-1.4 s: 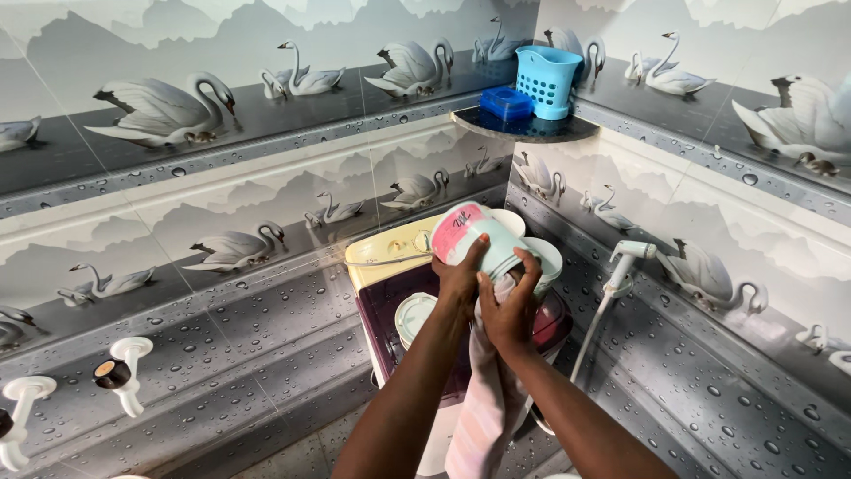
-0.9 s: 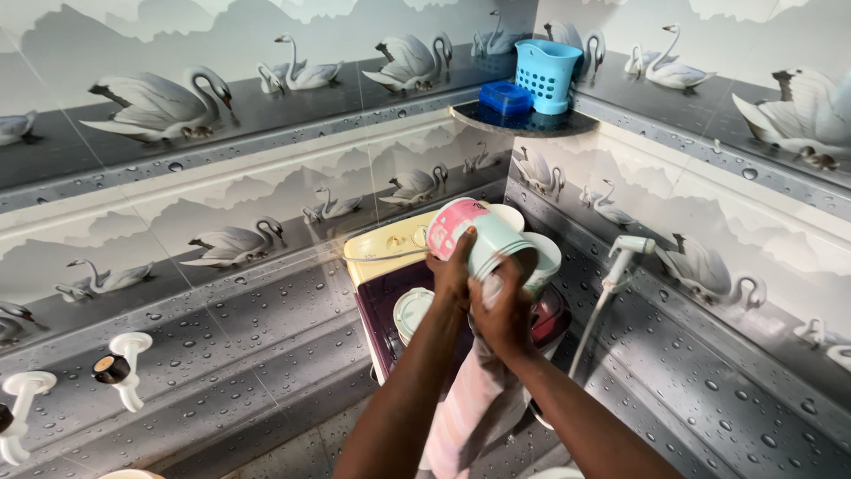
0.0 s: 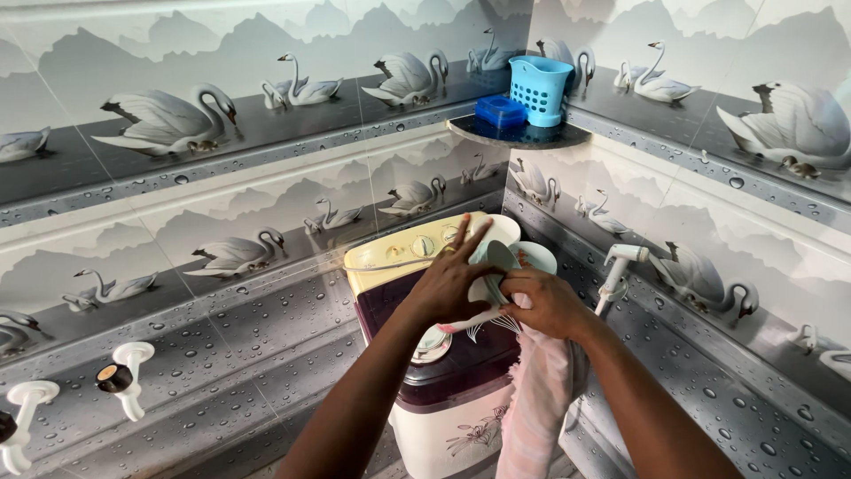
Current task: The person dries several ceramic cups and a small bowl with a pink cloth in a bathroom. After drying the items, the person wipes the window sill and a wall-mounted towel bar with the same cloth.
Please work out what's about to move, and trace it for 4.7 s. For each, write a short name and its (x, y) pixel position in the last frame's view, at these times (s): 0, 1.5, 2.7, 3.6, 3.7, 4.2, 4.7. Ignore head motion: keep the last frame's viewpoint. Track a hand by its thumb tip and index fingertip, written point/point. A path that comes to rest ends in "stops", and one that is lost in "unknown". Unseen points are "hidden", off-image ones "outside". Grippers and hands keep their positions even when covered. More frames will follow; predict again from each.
white cup with pink print: (479, 277) hidden (488, 330) (490, 325) (490, 325) (491, 322) (442, 283)
pink striped cloth: (540, 392) (515, 380) (535, 375) (509, 362) (510, 356) (549, 375) (540, 357)
left hand: (482, 301)/(491, 268) (454, 272)/(456, 281) (441, 242)/(462, 280) (491, 253)/(486, 278) (477, 258)/(484, 274) (398, 256)/(454, 281) (361, 257)/(391, 256)
right hand: (503, 311)/(504, 294) (470, 296)/(473, 260) (526, 293)/(508, 275) (497, 298)/(503, 264) (505, 292)/(495, 269) (513, 276)/(493, 261) (523, 247)/(529, 232)

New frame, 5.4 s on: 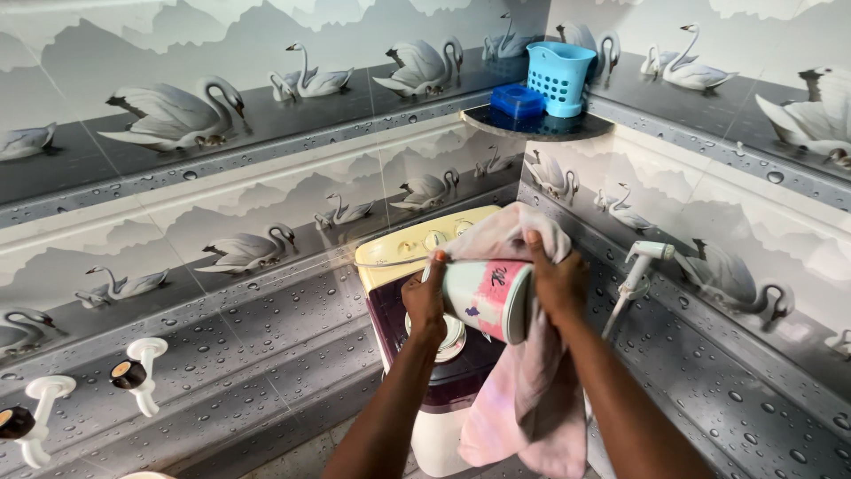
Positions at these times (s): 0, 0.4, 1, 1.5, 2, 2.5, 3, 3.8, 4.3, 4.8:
white cup with pink print: (485, 297) (484, 330) (497, 283) (482, 279) (509, 301) (409, 239) (481, 257) (484, 243) (457, 258) (457, 258)
pink striped cloth: (535, 366) (520, 336) (510, 372) (530, 393) (521, 417) (551, 394) (539, 381) (536, 337) (530, 332) (499, 341)
left hand: (439, 256)/(448, 269) (452, 246)/(453, 275) (424, 232)/(460, 233) (432, 257)/(451, 253) (465, 262)/(479, 259) (360, 257)/(386, 242) (424, 266)/(437, 264) (459, 303)/(439, 277) (465, 297)/(447, 274) (501, 328)/(500, 320)
right hand: (533, 235)/(541, 253) (489, 258)/(509, 260) (576, 247)/(563, 251) (530, 290)/(524, 283) (495, 313)/(491, 287) (537, 301)/(545, 261) (514, 282)/(518, 270) (496, 253)/(499, 243) (491, 256)/(504, 247) (479, 240)/(479, 236)

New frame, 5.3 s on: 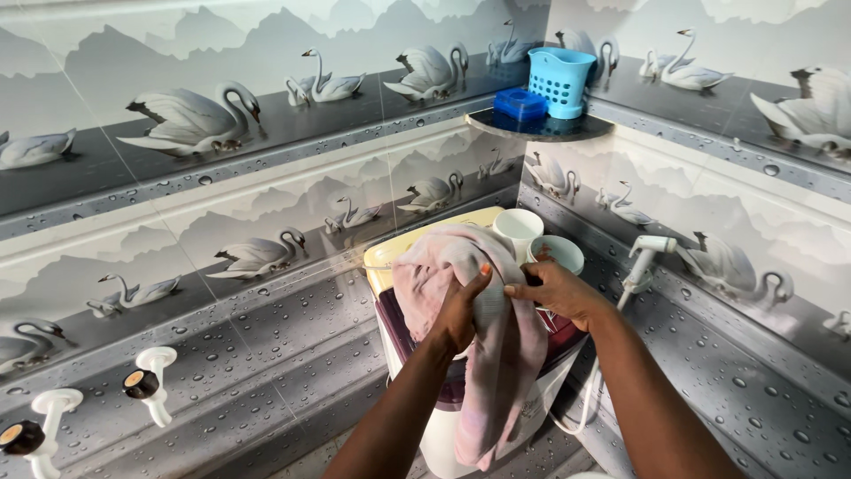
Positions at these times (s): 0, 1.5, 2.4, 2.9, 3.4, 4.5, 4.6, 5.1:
pink striped cloth: (485, 319) (769, 399) outside outside outside hidden hidden hidden
left hand: (483, 268)/(473, 265) (672, 303)/(655, 278) outside outside outside unknown
right hand: (513, 280)/(508, 285) outside outside outside unknown

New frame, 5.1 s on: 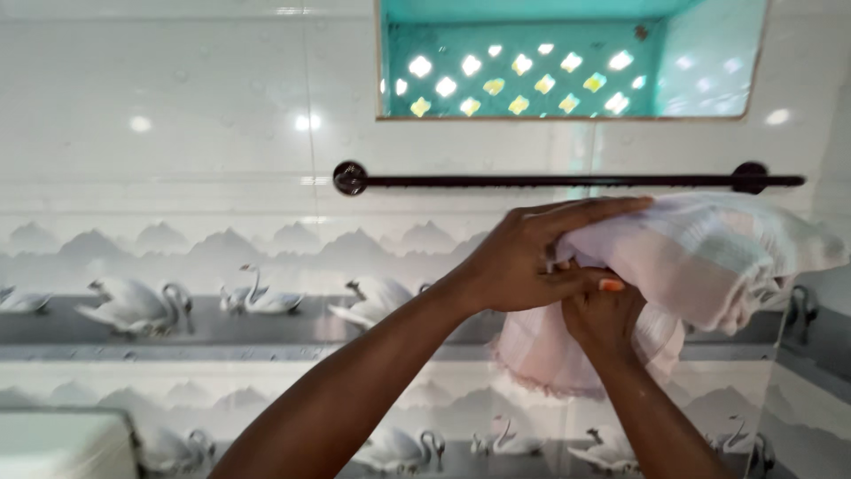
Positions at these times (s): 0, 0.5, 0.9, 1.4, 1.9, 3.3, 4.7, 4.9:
pink striped cloth: (652, 273) (700, 116) (675, 39) (595, 155) (582, 155) (566, 157) (468, 155) (480, 157)
left hand: (602, 282)/(634, 199) (548, 160)/(536, 152) (577, 116)/(583, 89) (537, 124)/(518, 125) (549, 107)/(536, 97) (517, 100)/(498, 106) (447, 81)/(442, 98) (447, 76)/(448, 94)
right hand: (611, 265)/(627, 223) (620, 106)/(659, 59) (588, 54)/(625, 3) (539, 120)/(538, 107) (535, 123)/(531, 125) (499, 151)/(498, 148) (426, 135)/(422, 132) (434, 130)/(433, 131)

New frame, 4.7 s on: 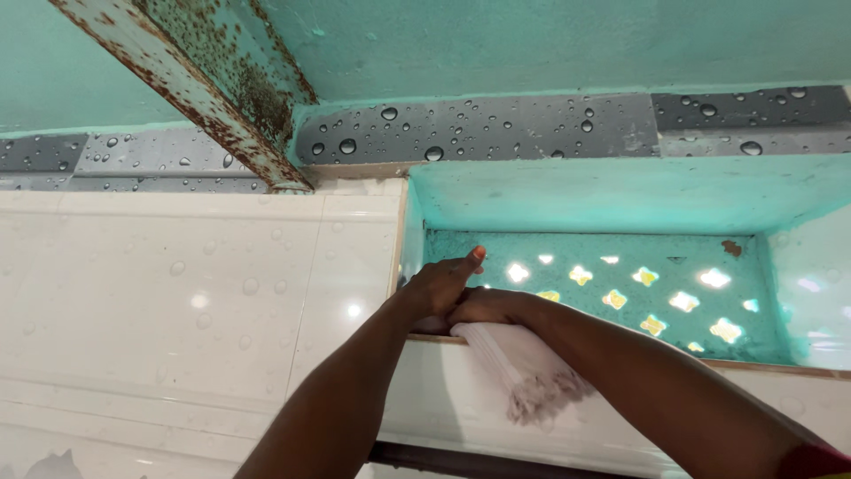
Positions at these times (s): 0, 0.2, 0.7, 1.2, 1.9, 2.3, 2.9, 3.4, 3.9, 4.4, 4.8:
pink striped cloth: (512, 359) (530, 365) (570, 364) (613, 376) (661, 368) (587, 378) (585, 376) (585, 367) (538, 337) (554, 352) (592, 375)
left hand: (480, 251)/(477, 277) (479, 244)/(484, 273) (472, 216)/(500, 252) (487, 241)/(482, 248) (528, 296)/(503, 301) (546, 275)/(526, 293) (521, 266)/(504, 294) (520, 262)/(507, 288) (525, 265)/(509, 284) (525, 252)/(513, 272) (521, 234)/(513, 259)
right hand: (451, 324)/(447, 320) (460, 318)/(461, 320) (502, 309)/(494, 301) (517, 275)/(533, 273) (575, 335)/(588, 335) (504, 337)/(504, 337) (501, 333)/(502, 332) (500, 339)/(489, 337) (498, 325)/(494, 321) (460, 327)/(456, 320) (498, 323)/(489, 324)

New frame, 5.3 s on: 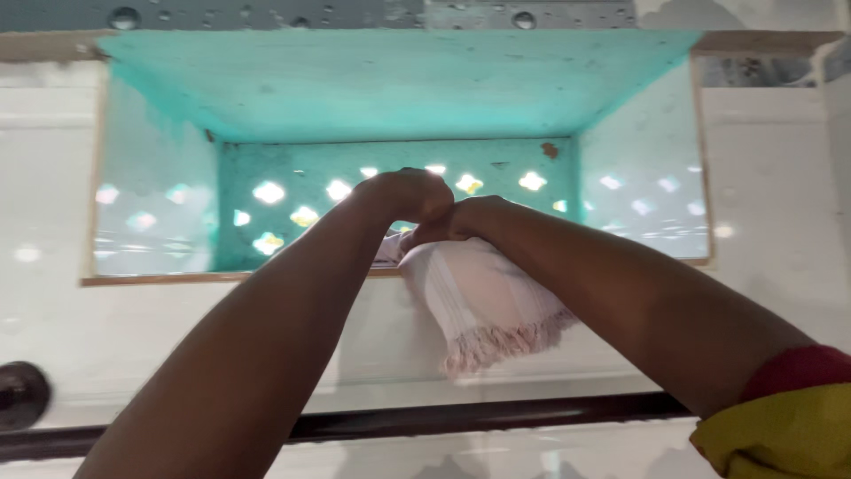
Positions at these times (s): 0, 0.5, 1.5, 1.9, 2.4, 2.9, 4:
pink striped cloth: (479, 295) (582, 269) (600, 255) (614, 264) (681, 207) (646, 265) (692, 154)
left hand: (428, 217)/(422, 224) (518, 203)/(505, 208) (568, 195)/(538, 175) (572, 195)/(542, 200) (546, 119)/(525, 120) (578, 125)/(546, 114) (586, 120)/(568, 106)
right hand: (415, 257)/(411, 254) (535, 229)/(540, 216) (536, 225)/(535, 222) (575, 213)/(576, 205) (595, 155)/(588, 127) (565, 219)/(542, 199) (565, 126)/(569, 119)

